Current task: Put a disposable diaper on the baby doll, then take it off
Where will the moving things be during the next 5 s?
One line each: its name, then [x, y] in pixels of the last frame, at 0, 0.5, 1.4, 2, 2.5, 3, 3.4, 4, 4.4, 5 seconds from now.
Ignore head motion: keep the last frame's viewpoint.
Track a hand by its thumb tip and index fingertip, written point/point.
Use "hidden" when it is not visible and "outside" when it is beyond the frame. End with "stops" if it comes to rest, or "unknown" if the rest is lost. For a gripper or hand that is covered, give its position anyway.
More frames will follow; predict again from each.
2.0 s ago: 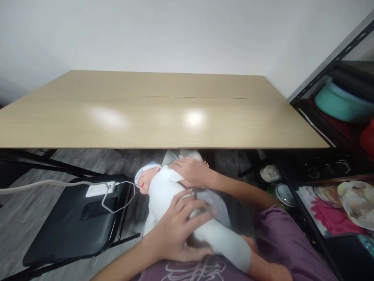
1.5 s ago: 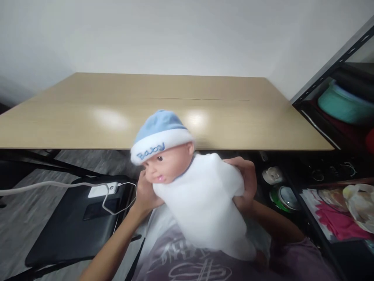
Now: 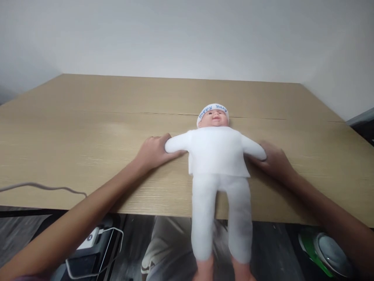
baby doll in white outfit: [218, 158] [213, 120] [211, 106] stops
white disposable diaper: [223, 264] [223, 264] [223, 264] [223, 264] [223, 264] outside hidden [230, 257] [230, 266] [215, 214]
left hand: [186, 152]/[171, 146] [188, 120]/[175, 113] [178, 112]/[172, 105] [177, 124]/[173, 112] [202, 244]/[197, 247] [230, 275]/[216, 259] outside [220, 266]/[204, 236] [219, 264]/[195, 259] [184, 211]/[187, 206]
right hand: [247, 154]/[253, 152] [234, 120]/[242, 120] [236, 113]/[243, 110] [240, 126]/[247, 112] [250, 243]/[240, 238] [225, 258]/[227, 241] outside [243, 260]/[244, 233] [235, 244]/[235, 219] [215, 201]/[206, 180]

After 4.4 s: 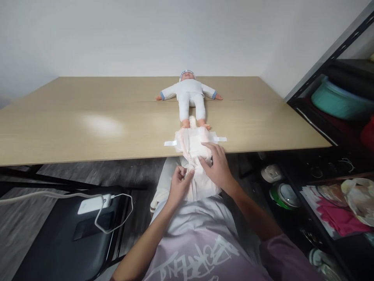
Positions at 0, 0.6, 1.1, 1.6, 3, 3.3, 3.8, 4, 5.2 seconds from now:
baby doll in white outfit: [189, 92] [189, 92] [189, 92] [187, 89] [183, 81] [185, 84] [186, 89] [186, 89] [187, 95]
white disposable diaper: [196, 160] [192, 152] [194, 151] [196, 153] hidden [187, 110] [187, 110] [187, 110] [187, 95]
left hand: [194, 169]/[182, 176] [171, 143]/[172, 140] [191, 121]/[205, 123] [199, 106]/[205, 107] [196, 96]/[197, 88] [184, 109]/[188, 98] [170, 119]/[181, 115] [172, 118]/[181, 116] [181, 81]/[181, 87]
right hand: [201, 155]/[200, 144] [193, 147]/[186, 136] [192, 148]/[185, 136] [190, 144]/[184, 133] unknown

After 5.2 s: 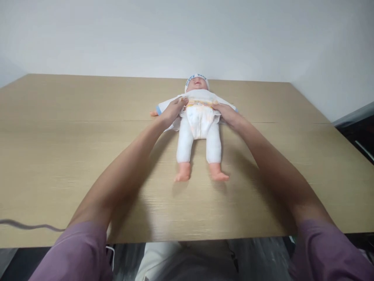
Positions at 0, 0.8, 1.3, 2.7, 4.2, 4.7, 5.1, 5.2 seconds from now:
white disposable diaper: [199, 119] [201, 140] [202, 146] [196, 144] [195, 144] [200, 140] stops
left hand: [192, 98]/[190, 104] [193, 114]/[195, 111] [223, 135]/[217, 125] [173, 142]/[167, 140] [180, 128]/[177, 128] [197, 162]/[189, 160] [197, 159]/[186, 161] [196, 158]/[188, 162]

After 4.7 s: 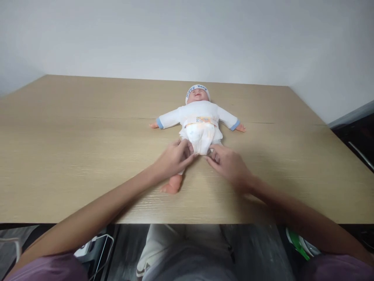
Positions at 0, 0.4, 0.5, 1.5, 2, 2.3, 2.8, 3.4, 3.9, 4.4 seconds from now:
baby doll in white outfit: [199, 116] [199, 116] [199, 116] [199, 116] [199, 116] [199, 116] [199, 116] [200, 117] [201, 119] outside
left hand: [198, 155]/[191, 154] [198, 153]/[188, 155] [197, 152]/[189, 155] [197, 152]/[187, 146] [196, 147]/[191, 145] [193, 142]/[192, 146] [192, 144]/[190, 144] [185, 121]/[178, 109] [180, 123]/[175, 115] outside
right hand: [208, 157]/[210, 156] [206, 159]/[206, 155] [205, 160]/[205, 154] [206, 154]/[212, 147] [209, 152]/[211, 152] [208, 150]/[211, 152] [215, 151]/[213, 149] [220, 120]/[223, 109] [224, 122]/[225, 116] [250, 242]/[236, 223]

